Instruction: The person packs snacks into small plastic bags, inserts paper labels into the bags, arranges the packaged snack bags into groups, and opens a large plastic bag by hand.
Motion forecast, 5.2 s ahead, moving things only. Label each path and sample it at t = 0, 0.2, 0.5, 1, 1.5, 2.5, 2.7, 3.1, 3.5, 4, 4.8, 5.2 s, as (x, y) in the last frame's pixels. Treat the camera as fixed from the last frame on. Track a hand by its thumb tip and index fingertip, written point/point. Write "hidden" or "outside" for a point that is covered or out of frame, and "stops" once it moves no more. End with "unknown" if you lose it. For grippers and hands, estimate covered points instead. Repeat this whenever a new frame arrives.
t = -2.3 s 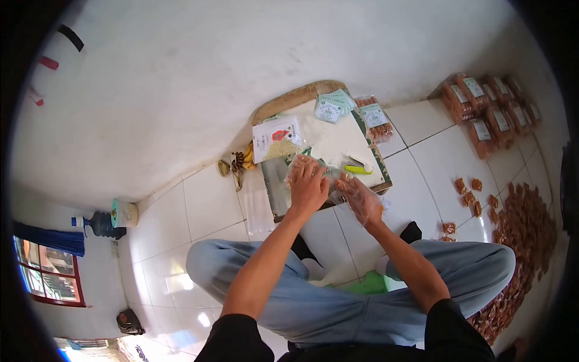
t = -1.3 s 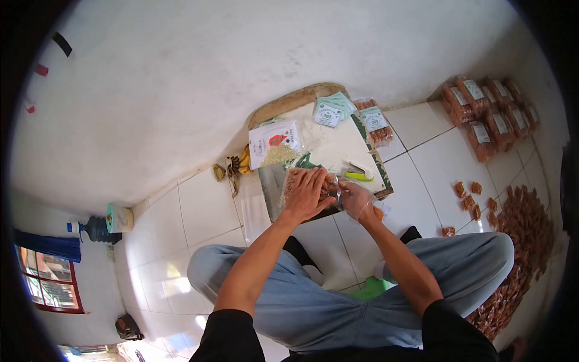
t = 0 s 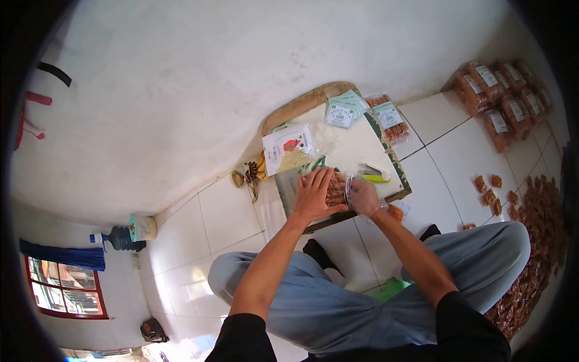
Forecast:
clear plastic bag of snack packets: (335, 189) (333, 190) (329, 193) (321, 192) (316, 195) (319, 198) (319, 198) (326, 194) (331, 194) stops
left hand: (347, 209)/(330, 169) (340, 215)/(321, 166) (332, 218)/(314, 170) (328, 214)/(301, 170) (328, 212)/(300, 173) (331, 214)/(312, 179) (332, 213)/(312, 178) (334, 212)/(317, 179) (338, 216)/(325, 175) unknown
right hand: (350, 188)/(346, 183) (353, 189)/(346, 184) (354, 190)/(347, 185) (352, 189)/(348, 187) (349, 194)/(345, 189) (350, 188)/(346, 190) (351, 187)/(347, 189) (350, 185)/(348, 182) (346, 192)/(345, 191) (347, 201)/(343, 199) (343, 205)/(345, 201) (349, 203)/(344, 200)

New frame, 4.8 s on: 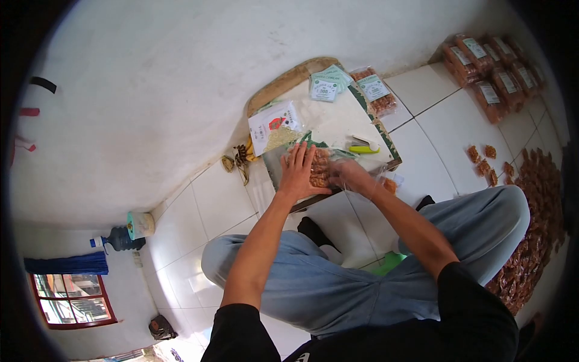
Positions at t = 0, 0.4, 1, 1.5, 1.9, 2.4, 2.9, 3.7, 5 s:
clear plastic bag of snack packets: (319, 168) (320, 168) (319, 166) (318, 167) (316, 167) (316, 166) (313, 168) (296, 168) (296, 168)
handful of small brown snack packets: hidden hidden (457, 220) (457, 220) (451, 217) (449, 223) (445, 201) (299, 203) (265, 212)
right hand: (333, 179)/(335, 175) (338, 176)/(333, 174) (455, 188)/(463, 175) (461, 216)/(460, 192) (453, 204)/(461, 193) (443, 213)/(446, 218) (445, 201)/(454, 187) (342, 204)/(345, 149) (327, 190)/(313, 181)

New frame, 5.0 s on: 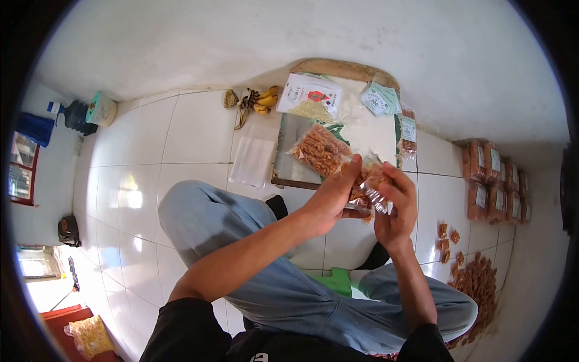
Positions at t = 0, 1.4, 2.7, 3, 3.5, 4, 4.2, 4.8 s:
handful of small brown snack packets: (370, 187) (365, 177) (386, 180) (391, 193) (437, 187) (415, 213) (410, 211) (422, 209)
left hand: (354, 152)/(373, 171) (353, 161)/(360, 162) (362, 159)/(365, 160) (382, 172)/(373, 174) (385, 151)/(375, 163) (393, 221)/(378, 221) (385, 218)/(371, 218) (387, 214)/(371, 213)
right hand: (374, 192)/(382, 179) (353, 196)/(376, 162) (370, 202)/(390, 164) (366, 212)/(387, 170) (408, 196)/(433, 169) (399, 221)/(411, 198) (391, 217)/(405, 196) (406, 213)/(417, 195)

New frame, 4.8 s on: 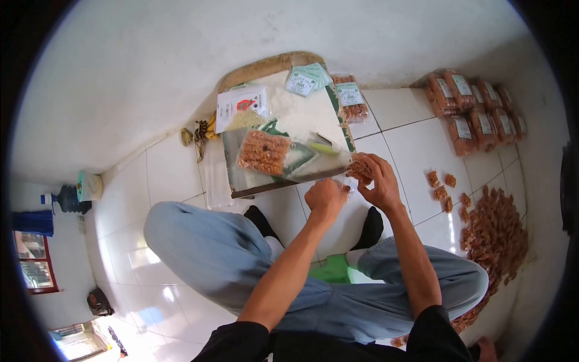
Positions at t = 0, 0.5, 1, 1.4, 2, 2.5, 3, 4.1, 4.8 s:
handful of small brown snack packets: (360, 169) (347, 173) (321, 168) (314, 170) (300, 172) (296, 177) hidden (292, 161) (293, 162)
left hand: (348, 187)/(332, 192) (342, 194)/(334, 199) (335, 207)/(328, 204) (330, 179)/(319, 167) (330, 171)/(328, 163) (341, 171)/(340, 169) (326, 168)/(327, 160) (285, 159)/(277, 131) (282, 148)/(277, 129)
right hand: (364, 179)/(365, 156) (342, 185)/(356, 159) (320, 178)/(329, 151) (319, 182)/(319, 157) (315, 186)/(311, 165) (314, 190)/(309, 171) (310, 187)/(303, 169) (302, 163)/(290, 151) (306, 162)/(290, 145)

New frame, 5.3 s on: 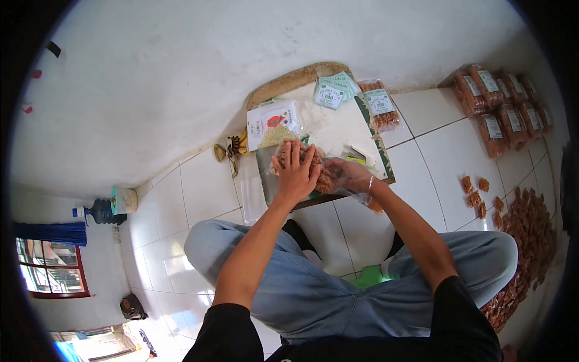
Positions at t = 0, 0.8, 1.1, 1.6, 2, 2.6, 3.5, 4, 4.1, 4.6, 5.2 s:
handful of small brown snack packets: hidden hidden hidden (445, 254) (445, 233) (437, 219) (438, 210) (437, 212) (436, 212) (430, 213) (436, 227)
right hand: (332, 186)/(322, 167) (334, 182)/(323, 163) (357, 187)/(350, 175) (443, 245)/(455, 240) (435, 246)/(445, 235) (452, 218)/(456, 216) (449, 205)/(443, 207) (445, 209)/(450, 203) (443, 212)/(448, 204) (429, 209)/(440, 200) (432, 222)/(444, 208)

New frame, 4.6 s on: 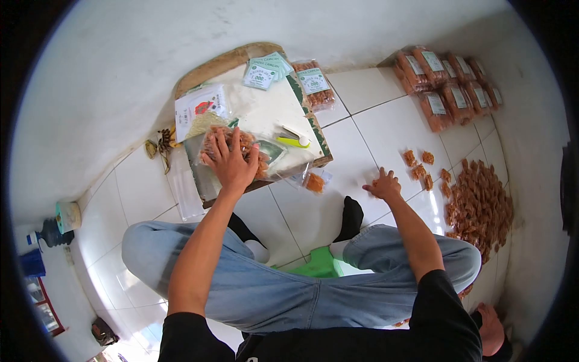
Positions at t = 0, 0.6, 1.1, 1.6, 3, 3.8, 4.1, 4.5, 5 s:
clear plastic bag of snack packets: (244, 154) (241, 153) (239, 154) (226, 158) (226, 158) (231, 156) (239, 154) stops
handful of small brown snack packets: (374, 188) (382, 202) (366, 169) (319, 141) (324, 183) (333, 184) (309, 173) (288, 162) (285, 158)
left hand: (255, 147)/(236, 128) (254, 147)/(235, 128) (254, 147)/(235, 129) (273, 134)/(298, 146) (300, 160)/(306, 166) (267, 201)/(258, 163) (264, 194)/(255, 149) (273, 187)/(257, 151) (279, 173)/(259, 145)
right hand: (372, 184)/(383, 175) (377, 197)/(388, 182) (363, 164)/(367, 152) (308, 160)/(324, 115) (313, 203)/(311, 175) (330, 195)/(337, 172) (305, 183)/(311, 164) (282, 172)/(291, 152) (282, 162)/(291, 149)

